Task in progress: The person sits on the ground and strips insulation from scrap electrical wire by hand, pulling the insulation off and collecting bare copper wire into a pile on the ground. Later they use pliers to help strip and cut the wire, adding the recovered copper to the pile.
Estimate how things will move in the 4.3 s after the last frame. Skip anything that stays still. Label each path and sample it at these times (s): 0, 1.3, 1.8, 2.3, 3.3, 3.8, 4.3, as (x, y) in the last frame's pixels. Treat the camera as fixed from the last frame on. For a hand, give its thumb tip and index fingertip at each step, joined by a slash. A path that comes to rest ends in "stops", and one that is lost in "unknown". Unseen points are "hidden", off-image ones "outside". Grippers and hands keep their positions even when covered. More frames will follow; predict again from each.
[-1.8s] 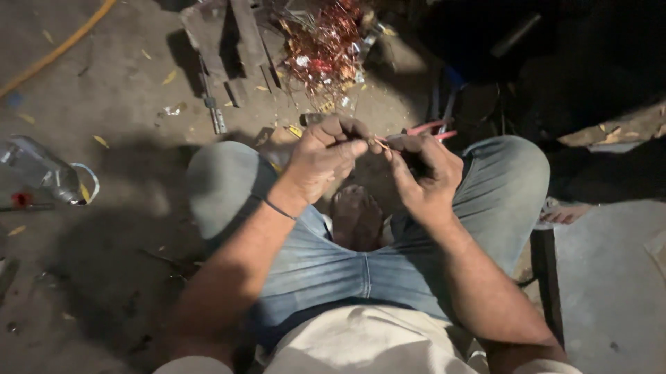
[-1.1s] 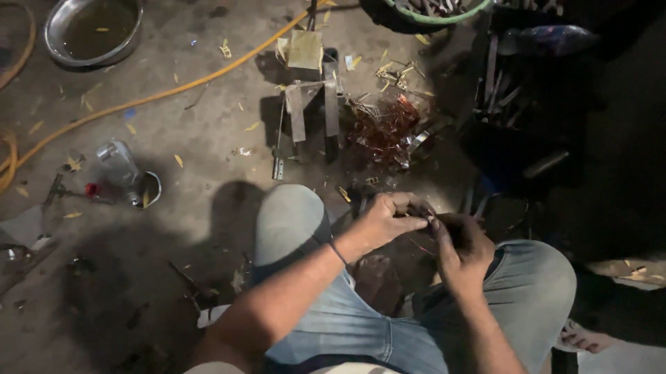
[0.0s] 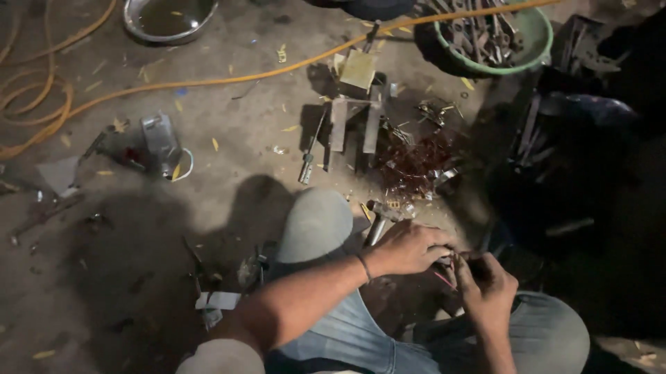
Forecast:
red insulated wire: (443, 276) (445, 250) (441, 254) (448, 255) (438, 262) (405, 267) hidden
left hand: (447, 252)/(452, 245) (439, 246)/(447, 238) (440, 245)/(444, 241) (445, 243)/(448, 237) (439, 247)/(437, 242) (426, 237)/(420, 229) (436, 246)/(430, 237)
right hand: (459, 260)/(464, 259) (457, 262)/(463, 250) (452, 266)/(456, 256) (459, 264)/(461, 253) (448, 264)/(450, 256) (645, 337)/(639, 316) outside

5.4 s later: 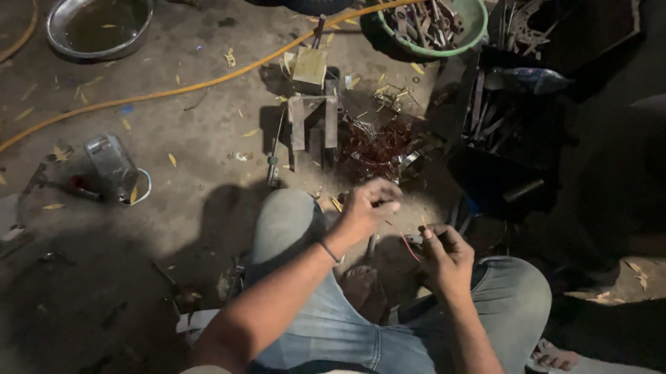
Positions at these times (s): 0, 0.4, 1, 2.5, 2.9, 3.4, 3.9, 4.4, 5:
red insulated wire: (409, 247) (414, 249) (411, 234) (406, 230) (411, 220) (422, 206) (384, 298) (378, 274) (385, 190)
left hand: (399, 208)/(399, 201) (416, 231)/(419, 231) (408, 225)/(409, 225) (401, 229)/(408, 224) (387, 218)/(375, 215) (398, 216)/(391, 212) (420, 245)/(420, 250) (420, 243)/(430, 244) (378, 199)/(387, 205)
right hand: (426, 233)/(424, 236) (424, 231)/(423, 231) (417, 235)/(412, 240) (419, 240)/(421, 234) (433, 238)/(431, 237) (446, 230)/(439, 231) (434, 238)/(429, 257) (443, 236)/(452, 247) (426, 246)/(427, 248)

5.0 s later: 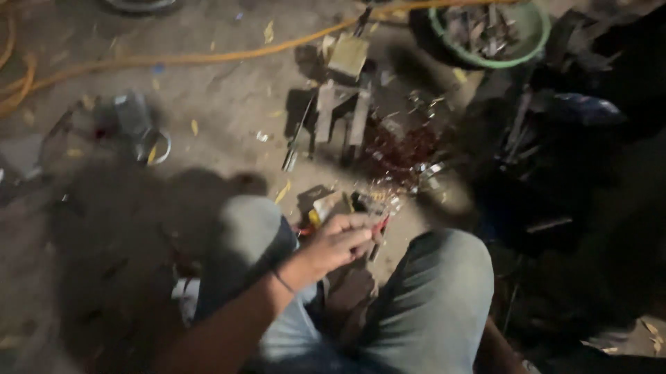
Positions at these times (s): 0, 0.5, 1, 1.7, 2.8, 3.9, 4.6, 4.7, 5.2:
red insulated wire: (382, 224) (279, 249) (322, 319) (364, 227) hidden (330, 274) (331, 225) (331, 218) (332, 179)
pliers with pink-red handles: hidden hidden outside (379, 241) (390, 248) (370, 246) (376, 251) stops
left hand: (373, 232)/(381, 240) (347, 243)/(351, 250) (296, 293)/(309, 293) (357, 229)/(357, 230) (378, 237)/(374, 235) (355, 238)/(355, 233) (362, 240)/(363, 231) stops
right hand: (419, 278)/(420, 280) (402, 295)/(402, 292) outside/(553, 356) (362, 278)/(358, 252) (390, 273)/(399, 259) (370, 269)/(376, 253) (379, 283)/(388, 267) (378, 283)/(388, 270) (375, 283)/(382, 255)

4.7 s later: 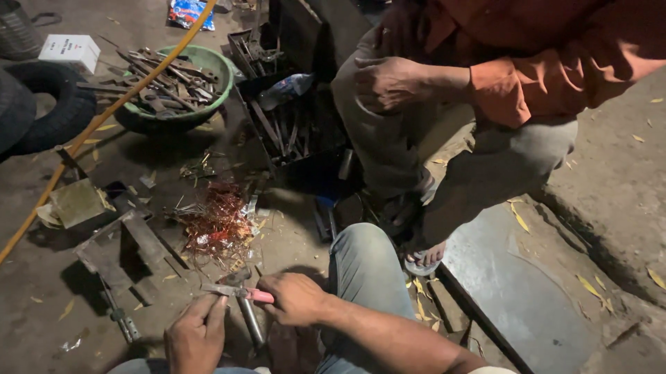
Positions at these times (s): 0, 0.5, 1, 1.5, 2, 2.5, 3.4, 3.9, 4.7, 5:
red insulated wire: (174, 317) (137, 292) (147, 295) (182, 295) (214, 296) (223, 289) (223, 287) (226, 282) (234, 341) (234, 345)
pliers with pink-red handles: (246, 293) (245, 295) (249, 277) (249, 280) (250, 276) (254, 270) (253, 280) (247, 283) stops
left hand: (222, 300)/(218, 293) (223, 301)/(219, 294) (220, 289)/(218, 290) (222, 287)/(226, 284) (226, 289)/(219, 288) (237, 281)/(231, 279) (227, 291)/(223, 290) (226, 291)/(230, 286) (218, 288)/(219, 288) (219, 290)/(219, 288)
right hand: (270, 311)/(267, 294) (265, 314)/(249, 291) (267, 298)/(259, 282) (264, 297)/(258, 281) (256, 293)/(254, 281) (274, 280)/(264, 266) (265, 297)/(263, 280) (252, 302)/(247, 296) (249, 306)/(248, 290) (250, 304)/(249, 289)

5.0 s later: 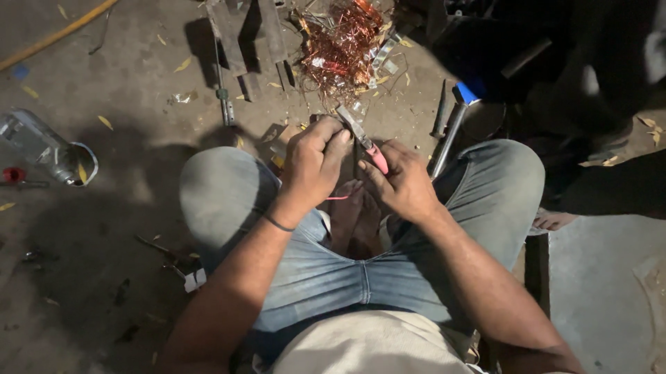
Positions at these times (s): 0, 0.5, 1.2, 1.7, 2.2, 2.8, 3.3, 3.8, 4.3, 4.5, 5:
red insulated wire: (334, 198) (326, 218) (332, 223) (324, 221) (334, 204) (335, 186) (327, 169) (297, 105) (302, 114) (309, 142) (323, 204)
pliers with pink-red handles: (367, 144) (366, 148) (361, 145) (363, 143) (380, 139) (374, 133) (373, 129) (362, 141) stops
left hand: (346, 132)/(345, 131) (341, 134)/(346, 147) (338, 138)/(337, 138) (350, 145)/(344, 140) (362, 140)/(354, 133) (345, 125)/(323, 142) (331, 119)/(332, 118) (336, 130)/(328, 134) (342, 136)/(337, 129) (340, 134)/(335, 133) (340, 134)/(342, 139)
right hand: (363, 166)/(368, 149) (358, 174)/(359, 158) (364, 169)/(370, 146) (364, 168)/(372, 153) (379, 163)/(382, 153) (369, 159)/(376, 163) (366, 162)/(363, 140) (364, 169)/(368, 146) (367, 164)/(374, 154) (361, 168)/(366, 156) (366, 164)/(375, 155)

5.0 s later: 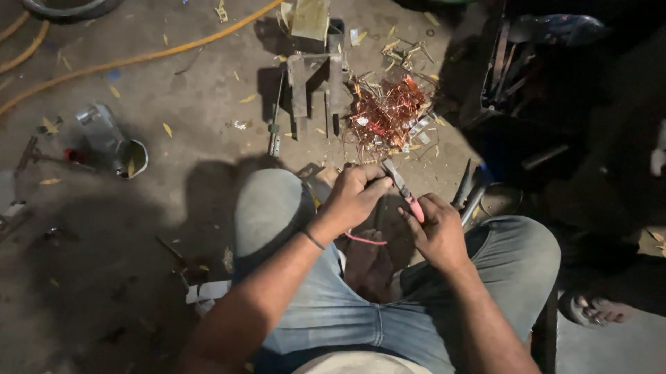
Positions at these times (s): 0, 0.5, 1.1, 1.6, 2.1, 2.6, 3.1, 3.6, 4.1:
red insulated wire: (359, 239) hidden hidden (373, 231) (372, 271) (367, 268) (374, 239) (383, 229) (378, 239)
pliers with pink-red handles: (406, 194) (408, 196) (409, 194) (409, 193) (412, 198) (405, 197) (408, 196) (430, 180) (445, 176)
left hand: (388, 181)/(387, 186) (391, 182)/(388, 182) (392, 185)/(389, 185) (394, 186)/(385, 184) (388, 186)/(392, 197) (385, 188)/(388, 193) (400, 190)/(395, 183) (405, 175)/(383, 184) (378, 173)/(381, 177)
right hand: (404, 213)/(412, 206) (403, 214)/(411, 208) (402, 215)/(411, 207) (404, 212)/(411, 205) (406, 213)/(417, 206) (398, 220)/(397, 209) (409, 220)/(418, 202) (421, 201)/(424, 202) (437, 201)/(442, 195)

